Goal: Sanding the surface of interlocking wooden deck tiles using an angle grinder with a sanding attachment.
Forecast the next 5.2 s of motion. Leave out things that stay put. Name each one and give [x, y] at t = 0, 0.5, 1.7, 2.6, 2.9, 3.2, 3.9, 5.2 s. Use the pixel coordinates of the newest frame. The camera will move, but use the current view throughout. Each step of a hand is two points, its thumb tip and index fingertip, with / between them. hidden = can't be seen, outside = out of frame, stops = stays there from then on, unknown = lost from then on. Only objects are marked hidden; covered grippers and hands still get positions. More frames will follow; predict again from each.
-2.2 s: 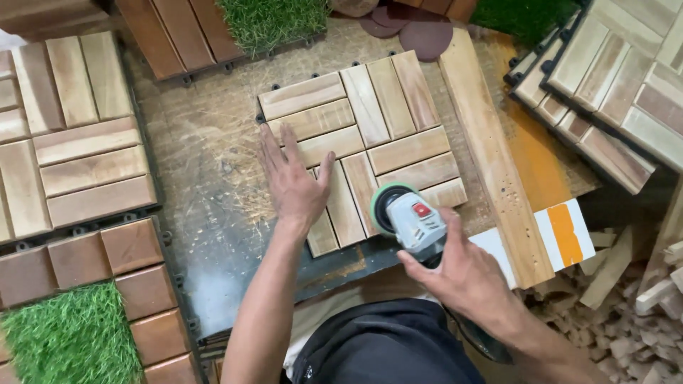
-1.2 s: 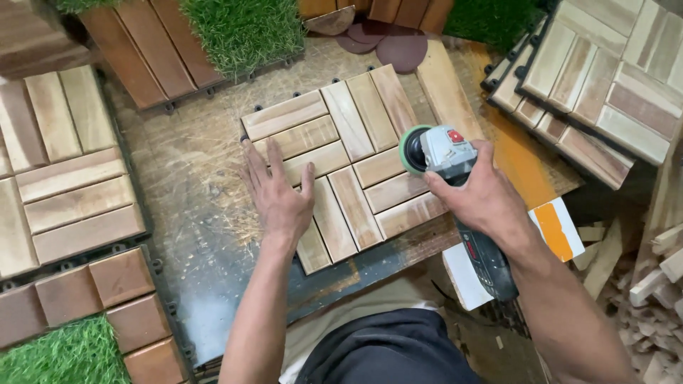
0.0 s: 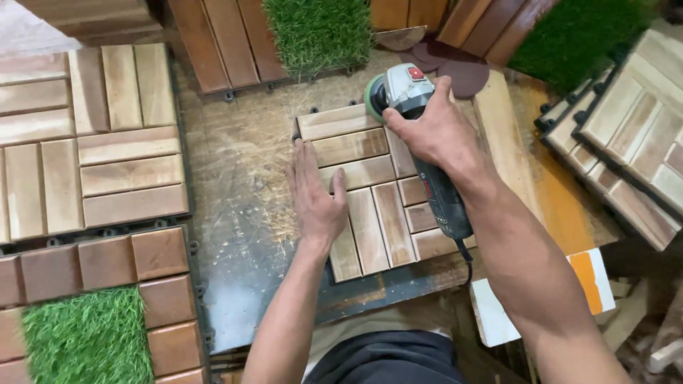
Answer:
angle grinder with green sanding pad: [417, 121] [352, 126] [417, 155] [451, 158] [404, 169] [348, 165] [419, 211] [373, 258]
left hand: [342, 170]/[309, 143] [324, 182]/[289, 147] [328, 182]/[292, 146] [332, 181]/[299, 144] [323, 181]/[294, 149] [306, 189]/[272, 159] [314, 176]/[289, 144] [307, 160]/[296, 134]
right hand: [388, 113]/[439, 84] [323, 129]/[367, 93] [385, 153]/[435, 123] [418, 154]/[472, 129] [371, 170]/[420, 135] [318, 171]/[364, 133] [390, 218]/[433, 179] [346, 275]/[377, 224]

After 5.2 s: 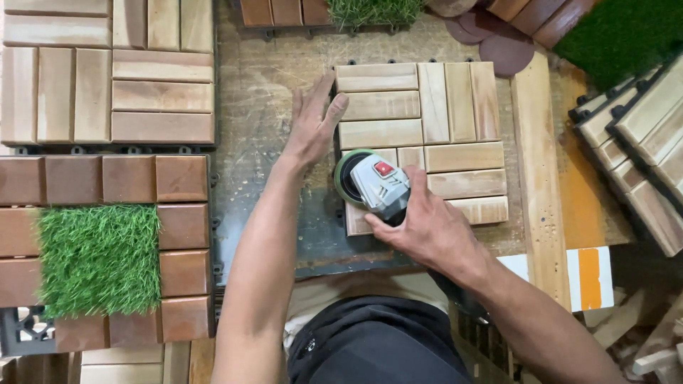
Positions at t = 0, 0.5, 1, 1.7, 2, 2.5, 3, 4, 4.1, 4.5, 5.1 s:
angle grinder with green sanding pad: [394, 209] [415, 252] [453, 211] [500, 174] [530, 178] [552, 203] [523, 238] [414, 260] [401, 267] [388, 279] [519, 239]
left hand: [345, 100]/[333, 78] [347, 99]/[338, 74] [361, 111]/[337, 73] [368, 118]/[341, 77] [364, 116]/[339, 74] [368, 118]/[340, 73] [370, 121]/[340, 74] [367, 120]/[339, 76] [366, 120]/[339, 77] [359, 115]/[339, 80] [358, 115]/[341, 82]
right hand: [366, 220]/[402, 178] [393, 265]/[426, 214] [426, 218]/[467, 179] [468, 170]/[522, 149] [502, 166]/[551, 158] [524, 187]/[573, 185] [493, 234]/[545, 217] [387, 274]/[427, 225] [377, 277]/[416, 227] [364, 289]/[404, 236] [490, 226]/[546, 210]

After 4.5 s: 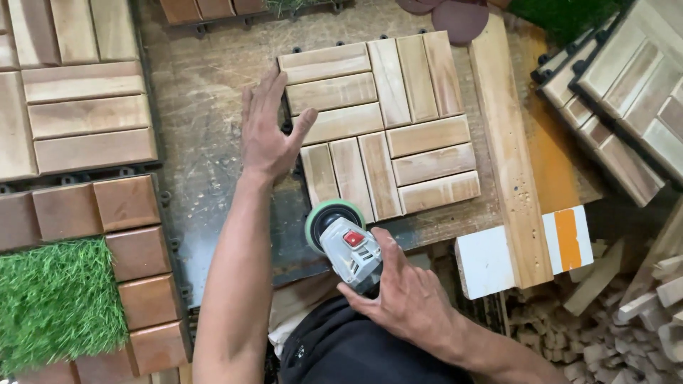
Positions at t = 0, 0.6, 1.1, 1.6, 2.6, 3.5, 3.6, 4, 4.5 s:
angle grinder with green sanding pad: [365, 277] [491, 219] [514, 213] [439, 222] [383, 195] [467, 164] [470, 164] [491, 150] [502, 128]
left hand: [312, 110]/[287, 74] [310, 110]/[288, 76] [336, 147]/[303, 102] [367, 236]/[309, 182] [355, 231]/[312, 192] [408, 223]/[365, 148] [414, 216]/[366, 146] [419, 199]/[374, 140] [420, 184]/[380, 122]
right hand: [342, 292]/[376, 230] [461, 211]/[517, 185] [490, 198]/[539, 179] [408, 223]/[452, 180] [352, 204]/[391, 153] [434, 157]/[482, 129] [439, 155]/[487, 129] [463, 139]/[515, 119] [473, 113]/[526, 97]

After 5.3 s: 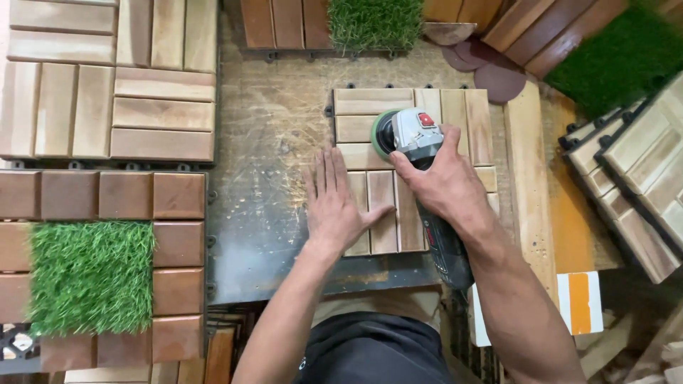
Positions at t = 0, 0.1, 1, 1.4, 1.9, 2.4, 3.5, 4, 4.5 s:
angle grinder with green sanding pad: [425, 161] [410, 162] [426, 137] [432, 128] [519, 124] [503, 114] [382, 106] [396, 104] [452, 106]
left hand: [398, 215]/[337, 151] [394, 219]/[334, 164] [397, 199]/[344, 151] [401, 171]/[354, 122] [400, 171]/[354, 122] [400, 174]/[354, 123] [387, 170]/[330, 125] [389, 169]/[331, 126] [402, 162]/[359, 113]
right hand: [393, 152]/[441, 130] [379, 155]/[425, 133] [395, 128]/[445, 106] [404, 116]/[452, 99] [493, 105]/[543, 103] [479, 95]/[531, 88] [354, 100]/[400, 79] [367, 98]/[416, 73] [425, 92]/[478, 74]

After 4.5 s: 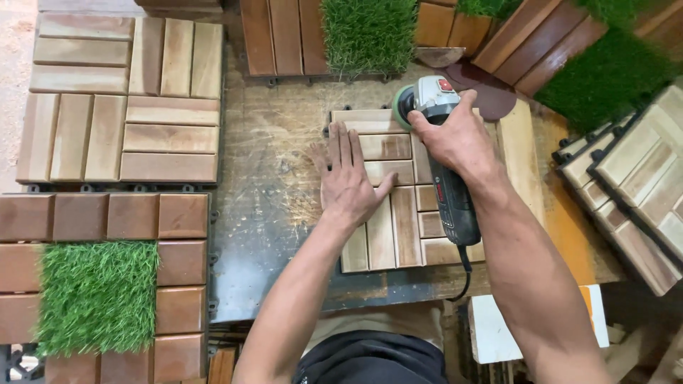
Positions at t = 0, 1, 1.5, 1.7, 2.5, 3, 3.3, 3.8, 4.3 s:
angle grinder with green sanding pad: [441, 125] [508, 138] [517, 165] [517, 178] [507, 157] [470, 136] [461, 165] [446, 154] [434, 157]
left hand: [397, 178]/[354, 133] [410, 173]/[390, 126] [410, 172]/[390, 127] [411, 171]/[390, 127] [409, 171]/[390, 127] [385, 148]/[369, 120] [373, 144]/[359, 118] [371, 144]/[361, 117] [360, 138]/[354, 114]
right hand: [414, 113]/[465, 95] [483, 121]/[535, 109] [489, 152]/[536, 133] [489, 167]/[533, 146] [478, 149]/[523, 124] [443, 131]/[483, 105] [432, 165]/[470, 132] [421, 153]/[460, 118] [406, 157]/[441, 120]

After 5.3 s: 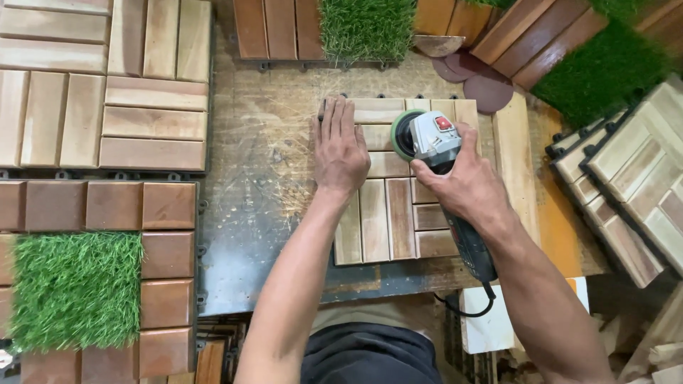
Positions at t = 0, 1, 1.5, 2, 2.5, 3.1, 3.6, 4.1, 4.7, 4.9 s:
angle grinder with green sanding pad: [442, 163] [424, 149] [416, 151] [425, 155] [450, 155] [455, 161] [453, 160] [490, 163] [422, 147] [416, 152]
left hand: [359, 128]/[351, 104] [351, 137]/[349, 104] [351, 136]/[350, 104] [351, 135]/[349, 104] [352, 137]/[350, 104] [356, 135]/[353, 107] [359, 138]/[356, 110] [414, 176]/[414, 150] [366, 181]/[343, 150] [364, 179]/[343, 150]
right hand: [416, 162]/[457, 128] [401, 152]/[442, 118] [393, 155]/[434, 121] [399, 157]/[442, 122] [424, 154]/[471, 126] [429, 161]/[474, 133] [426, 158]/[471, 131] [463, 153]/[514, 129] [393, 144]/[438, 117] [390, 153]/[431, 120]

